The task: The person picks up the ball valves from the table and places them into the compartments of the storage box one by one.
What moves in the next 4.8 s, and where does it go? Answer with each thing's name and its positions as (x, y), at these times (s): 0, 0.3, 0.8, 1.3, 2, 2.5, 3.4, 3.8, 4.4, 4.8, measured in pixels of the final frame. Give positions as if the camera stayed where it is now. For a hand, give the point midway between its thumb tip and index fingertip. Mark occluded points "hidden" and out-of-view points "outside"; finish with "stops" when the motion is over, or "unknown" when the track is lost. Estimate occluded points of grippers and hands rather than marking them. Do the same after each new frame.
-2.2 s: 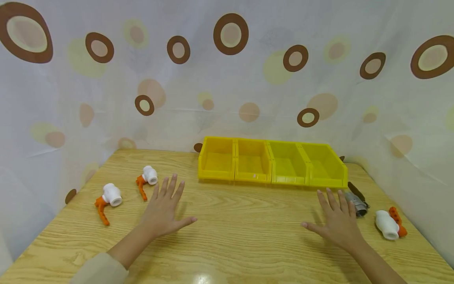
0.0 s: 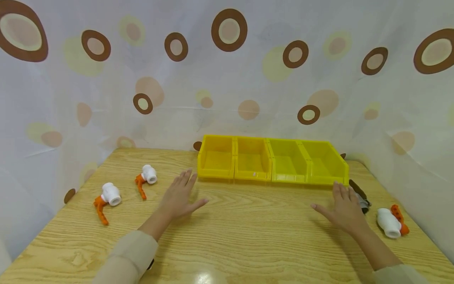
left hand: (207, 184) (210, 184) (216, 183) (220, 180) unknown
right hand: (325, 191) (326, 188) (324, 184) (322, 184) (317, 182) (314, 182) (312, 183) (311, 184) stops

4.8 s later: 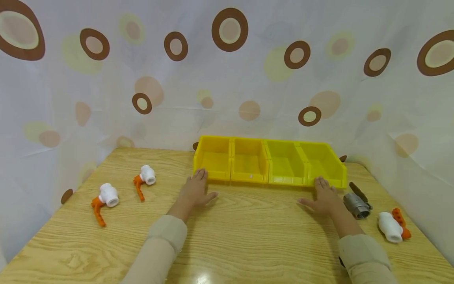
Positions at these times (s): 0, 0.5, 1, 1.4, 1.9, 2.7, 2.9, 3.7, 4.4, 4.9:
yellow four-compartment storage box: (269, 163) (267, 163) (266, 162) (265, 163) (263, 163) (260, 163) (259, 163) (257, 162) (255, 163) (254, 162)

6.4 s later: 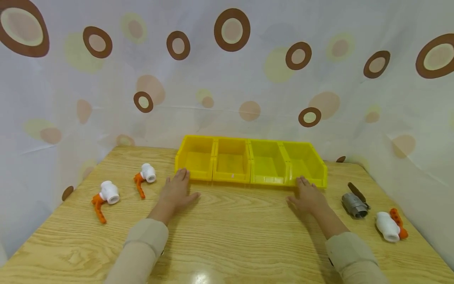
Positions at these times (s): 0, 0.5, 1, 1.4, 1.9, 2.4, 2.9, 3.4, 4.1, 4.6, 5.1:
right hand: (296, 186) (297, 185) (308, 185) stops

